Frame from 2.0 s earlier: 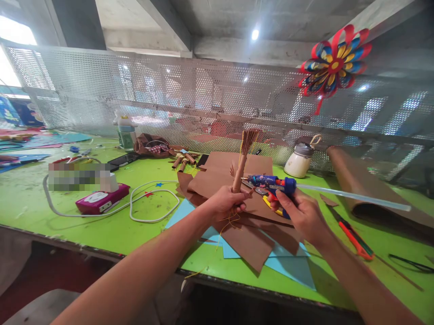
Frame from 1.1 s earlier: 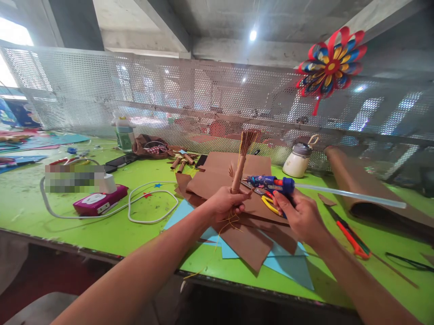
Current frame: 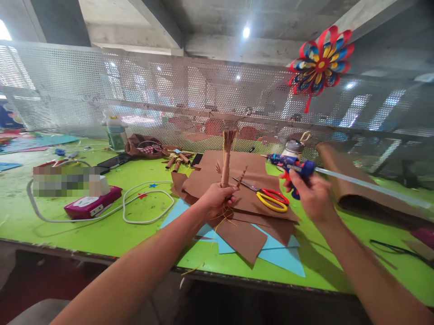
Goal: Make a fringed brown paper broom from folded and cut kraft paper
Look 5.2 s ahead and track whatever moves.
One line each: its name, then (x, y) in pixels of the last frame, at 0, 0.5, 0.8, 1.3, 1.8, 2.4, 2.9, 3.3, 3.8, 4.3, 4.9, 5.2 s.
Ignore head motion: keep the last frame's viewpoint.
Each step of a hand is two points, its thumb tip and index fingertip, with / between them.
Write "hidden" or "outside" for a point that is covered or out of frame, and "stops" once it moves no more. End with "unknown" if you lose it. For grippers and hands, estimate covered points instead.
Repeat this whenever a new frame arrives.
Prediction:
fringed brown paper broom: (227, 165) (220, 163) (227, 162) (233, 161) (236, 167) (249, 170) (248, 171) (249, 170) (250, 170) (251, 169) stops
blue hot glue gun: (294, 167) (269, 196) (261, 199) stops
left hand: (240, 189)/(236, 189) (236, 184)/(232, 184) (241, 187)/(237, 188) (244, 190)/(242, 191) (245, 194)/(245, 194) (245, 195)/(246, 193) (246, 194)/(247, 196) (246, 193)/(246, 197) (249, 192)/(248, 197) (248, 188)/(250, 196) (247, 187)/(245, 198) (246, 186)/(243, 197)
right hand: (289, 175)/(283, 177) (275, 202)/(268, 193) (264, 184)/(261, 182) (241, 186)/(243, 186) (246, 188)/(249, 188) (253, 183)/(252, 183) stops

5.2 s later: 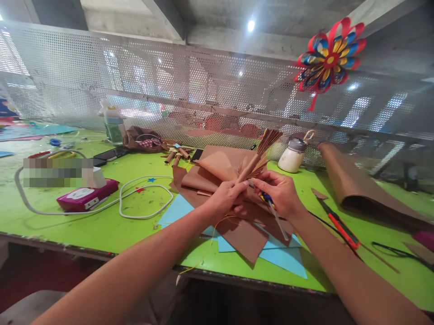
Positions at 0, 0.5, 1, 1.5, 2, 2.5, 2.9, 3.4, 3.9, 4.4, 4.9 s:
left hand: (249, 183)/(246, 194) (251, 185)/(250, 194) (246, 181)/(245, 189) (240, 182)/(240, 187) (241, 184)/(239, 191) (243, 187)/(243, 191) (244, 188)/(246, 191) (245, 188)/(247, 190) (243, 181)/(244, 193) (239, 176)/(241, 187) (241, 178)/(243, 188)
right hand: (253, 181)/(255, 183) (251, 183)/(250, 185) (253, 183)/(250, 180) (248, 187)/(242, 180) (258, 173)/(258, 173) (257, 174)/(258, 175) (256, 174)/(258, 176) (256, 174)/(258, 176) (258, 174)/(258, 175) (252, 179)/(251, 179) (249, 180)/(246, 180)

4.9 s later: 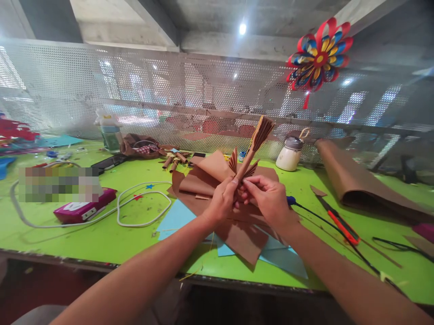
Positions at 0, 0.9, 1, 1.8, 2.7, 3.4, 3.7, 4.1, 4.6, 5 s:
fringed brown paper broom: (248, 159) (248, 158) (248, 158) (249, 160) (250, 160) (249, 159) (245, 157) (232, 150) (223, 151) (228, 154)
left hand: (237, 181)/(240, 191) (237, 180)/(241, 189) (236, 179)/(242, 190) (238, 179)/(246, 189) (239, 179)/(247, 189) (237, 180)/(246, 189) (235, 177)/(240, 189) (231, 172)/(237, 179) (227, 171)/(232, 175) (233, 173)/(237, 177)
right hand: (245, 182)/(243, 183) (247, 181)/(247, 180) (249, 180)/(249, 178) (249, 179)/(250, 177) (250, 179)/(253, 179) (250, 179)/(252, 178) (250, 180)/(250, 176) (242, 185)/(241, 188) (239, 187)/(240, 196) (245, 182)/(242, 191)

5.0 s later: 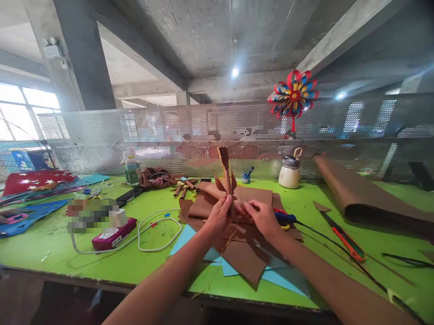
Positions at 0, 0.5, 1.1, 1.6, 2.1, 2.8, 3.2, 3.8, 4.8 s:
fringed brown paper broom: (228, 181) (231, 182) (230, 183) (230, 187) (224, 182) (212, 194) (213, 198) (207, 204) (200, 206)
left hand: (233, 196)/(237, 199) (235, 198)/(241, 200) (233, 197)/(239, 198) (233, 198)/(236, 201) (227, 193)/(229, 198) (216, 200)/(211, 206) (214, 208)/(213, 214) (207, 213)/(199, 223) (249, 221)/(249, 218)
right hand: (244, 203)/(243, 211) (247, 200)/(246, 202) (242, 207)/(238, 205) (244, 205)/(241, 204) (243, 216)/(239, 208) (235, 233)/(229, 229) (235, 236)/(231, 230) (238, 237)/(235, 233) (264, 204)/(270, 210)

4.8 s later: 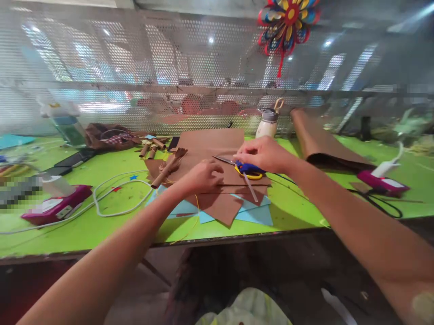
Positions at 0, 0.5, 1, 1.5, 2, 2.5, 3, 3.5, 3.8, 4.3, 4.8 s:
small yellow paper sheet: hidden hidden hidden hidden hidden hidden (209, 197) (209, 197) (209, 198) (209, 201) (237, 182)
narrow brown kraft paper sheet: (222, 208) (222, 208) (225, 207) (228, 190) (227, 184) (221, 175) (223, 175) (220, 171) (219, 171) (221, 178) hidden
left hand: (221, 178)/(222, 175) (217, 192)/(223, 179) (212, 210)/(234, 195) (219, 204)/(222, 196) (219, 194)/(214, 194) (215, 182)/(212, 185) (214, 180)/(216, 179) (214, 180)/(217, 177) (212, 180)/(216, 176) (212, 191)/(216, 185) (215, 201)/(219, 193)
right hand: (237, 159)/(243, 165) (255, 213)/(240, 205) (270, 196)/(265, 197) (267, 186)/(261, 187) (269, 188)/(260, 186) (271, 191)/(262, 191) (259, 199)/(252, 199) (214, 199)/(219, 197) (219, 194)/(218, 196) (225, 200)/(226, 206) (252, 167)/(252, 168)

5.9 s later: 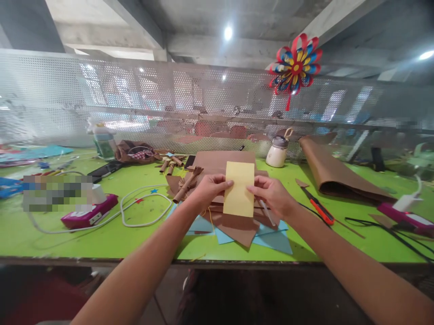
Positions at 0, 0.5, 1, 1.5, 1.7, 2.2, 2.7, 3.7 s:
small yellow paper sheet: (239, 189) (240, 191) (236, 185) (240, 191) (241, 194) (240, 200) (238, 201) (236, 199)
left hand: (235, 184)/(235, 185) (229, 178)/(234, 173) (237, 183)/(235, 179) (242, 189)/(241, 185) (246, 192)/(245, 188) (242, 186)/(239, 190) (242, 186)/(238, 192) (237, 184)/(233, 187)
right hand: (248, 188)/(246, 185) (247, 185)/(246, 181) (249, 180)/(242, 179) (250, 187)/(242, 178) (244, 187)/(242, 188) (241, 190)/(241, 193) (243, 190)/(242, 195) (246, 189)/(247, 195)

